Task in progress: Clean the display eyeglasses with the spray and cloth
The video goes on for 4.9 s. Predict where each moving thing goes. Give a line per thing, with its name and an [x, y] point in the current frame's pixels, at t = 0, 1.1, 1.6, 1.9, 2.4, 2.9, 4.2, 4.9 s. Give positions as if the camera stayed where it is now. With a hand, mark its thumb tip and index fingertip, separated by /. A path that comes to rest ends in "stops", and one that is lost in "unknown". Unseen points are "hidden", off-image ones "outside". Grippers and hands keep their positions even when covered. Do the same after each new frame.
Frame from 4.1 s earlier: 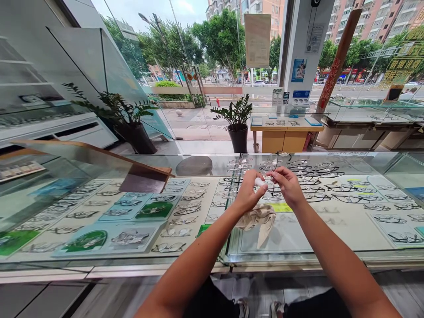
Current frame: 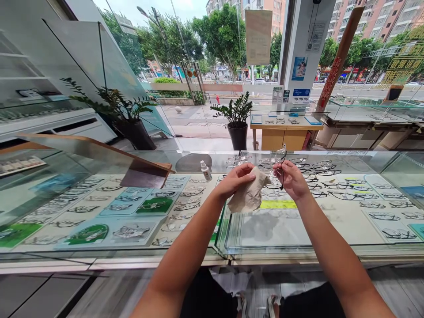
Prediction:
black half-rim eyeglasses: [282, 163] [272, 169] [270, 167] [267, 167] [271, 165] [268, 168] [270, 171] [263, 176]
beige cleaning cloth: [248, 192] [263, 195] [262, 192] [256, 191] [262, 190] [258, 199] [254, 187] [253, 187]
left hand: [257, 176]/[255, 173] [268, 181]/[266, 189] [270, 184]/[267, 183] [263, 174]/[264, 172] [262, 175]/[268, 172] [265, 179]/[265, 172] [252, 165]/[261, 174] [261, 175]/[261, 170]
right hand: [280, 164]/[281, 168] [268, 171]/[269, 173] [268, 171]/[266, 171] [265, 174]/[265, 174] [272, 168]/[271, 169] [266, 174]/[265, 174] [268, 172]/[270, 177] [260, 180]/[264, 183]

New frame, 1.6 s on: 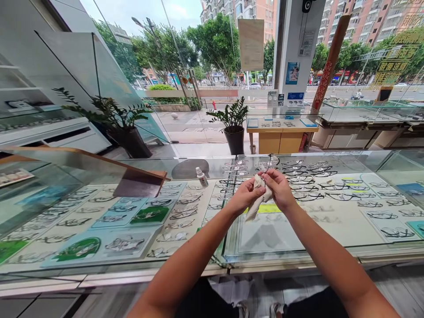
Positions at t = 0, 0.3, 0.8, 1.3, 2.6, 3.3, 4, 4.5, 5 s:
black half-rim eyeglasses: [266, 170] [264, 171] [268, 169] [265, 172] [266, 175] [259, 180] [256, 182] stops
beige cleaning cloth: [258, 197] [252, 196] [258, 195] [254, 204] [250, 192] [249, 192] [247, 193] [248, 198] [251, 193]
left hand: [266, 188]/[264, 187] [259, 178]/[261, 176] [259, 179]/[265, 176] [262, 183]/[262, 176] [248, 170]/[258, 178] [257, 180]/[258, 174] [248, 170]/[250, 177] [257, 181]/[248, 184] [260, 186]/[253, 181]
right hand: [264, 175]/[263, 175] [261, 178]/[261, 178] [268, 172]/[267, 173] [262, 178]/[261, 178] [264, 177]/[267, 181] [256, 184]/[261, 188] [253, 187]/[254, 191] [256, 192]/[260, 198] [259, 187]/[261, 194]

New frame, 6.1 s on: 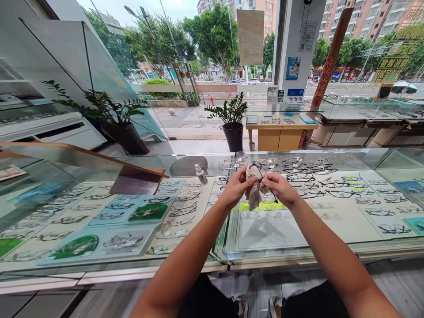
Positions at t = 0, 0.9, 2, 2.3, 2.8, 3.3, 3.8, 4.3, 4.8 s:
black half-rim eyeglasses: [258, 177] [277, 163] [262, 162] [264, 135] [274, 156] [283, 162] [253, 124] [256, 128] [265, 122]
beige cleaning cloth: [254, 190] [249, 193] [261, 223] stops
left hand: [258, 176]/[255, 175] [255, 174]/[255, 183] [245, 161]/[241, 177] [241, 141]/[235, 107] [270, 171]/[261, 127] [267, 169]/[259, 134] [244, 139]/[218, 108] [247, 141]/[222, 115] [246, 137]/[225, 108]
right hand: [261, 180]/[262, 188] [280, 165]/[279, 172] [273, 165]/[272, 171] [272, 141]/[276, 150] [280, 151]/[284, 167] [288, 143]/[283, 166] [276, 145]/[288, 115] [278, 141]/[288, 119] [286, 135]/[298, 108]

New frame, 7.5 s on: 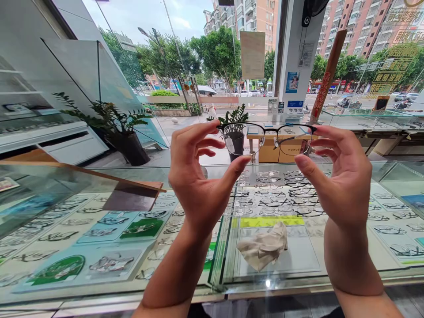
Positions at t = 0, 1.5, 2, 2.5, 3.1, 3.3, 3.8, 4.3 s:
left hand: [253, 159]/[221, 125] [253, 153]/[235, 131] [253, 157]/[225, 131] [254, 157]/[222, 128] [251, 151]/[229, 126] [253, 151]/[230, 123] [254, 152]/[215, 124] [257, 154]/[217, 126]
right hand: [294, 156]/[310, 129] [294, 154]/[312, 132] [293, 151]/[302, 127] [287, 151]/[291, 134] [288, 153]/[305, 127] [284, 160]/[307, 125] [294, 153]/[308, 119] [305, 146]/[305, 120]

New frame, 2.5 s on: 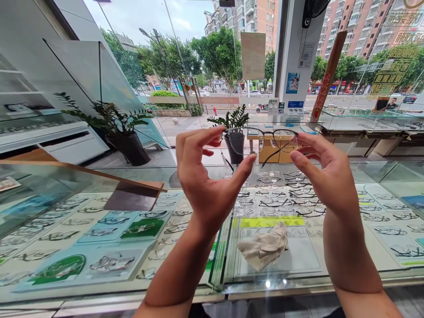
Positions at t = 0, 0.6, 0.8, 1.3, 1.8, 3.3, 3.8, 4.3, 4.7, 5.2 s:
black half-rim eyeglasses: [265, 140] [269, 137] [269, 138] [266, 138] [266, 138] [267, 138] [270, 144] [273, 146] stops
left hand: [256, 158]/[224, 129] [253, 151]/[231, 126] [255, 151]/[231, 123] [255, 152]/[217, 125] [258, 154]/[219, 126] [252, 150]/[229, 123] [259, 161]/[221, 128] [261, 162]/[224, 128] [263, 161]/[229, 126] [261, 165]/[230, 127]
right hand: [289, 151]/[292, 134] [289, 153]/[307, 127] [286, 160]/[309, 126] [295, 153]/[309, 119] [306, 146]/[307, 120] [312, 146]/[307, 134] [322, 140]/[315, 136] [324, 138]/[317, 139] [321, 139]/[318, 137] [319, 139]/[318, 138]

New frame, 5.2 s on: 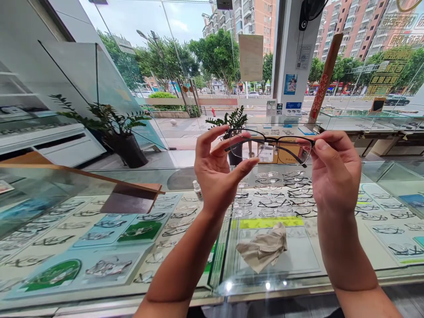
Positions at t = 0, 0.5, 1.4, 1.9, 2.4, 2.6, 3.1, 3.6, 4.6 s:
black half-rim eyeglasses: [272, 148] [266, 146] [276, 156] [299, 139] [322, 165] [346, 187] [334, 189] hidden hidden
left hand: [258, 165]/[227, 128] [251, 158]/[228, 129] [257, 154]/[268, 161] [260, 149]/[261, 148] [251, 179]/[244, 186] [260, 194]/[255, 199] [265, 202]/[257, 206] [265, 204]/[259, 207] [266, 212]/[260, 225]
right hand: [315, 139]/[314, 138] [308, 140]/[306, 140] [271, 167]/[272, 165] [291, 157]/[294, 156] [324, 173]/[325, 170] [341, 186]/[340, 186] [336, 193]/[332, 193] [339, 190]/[332, 193] [334, 172]/[329, 172]

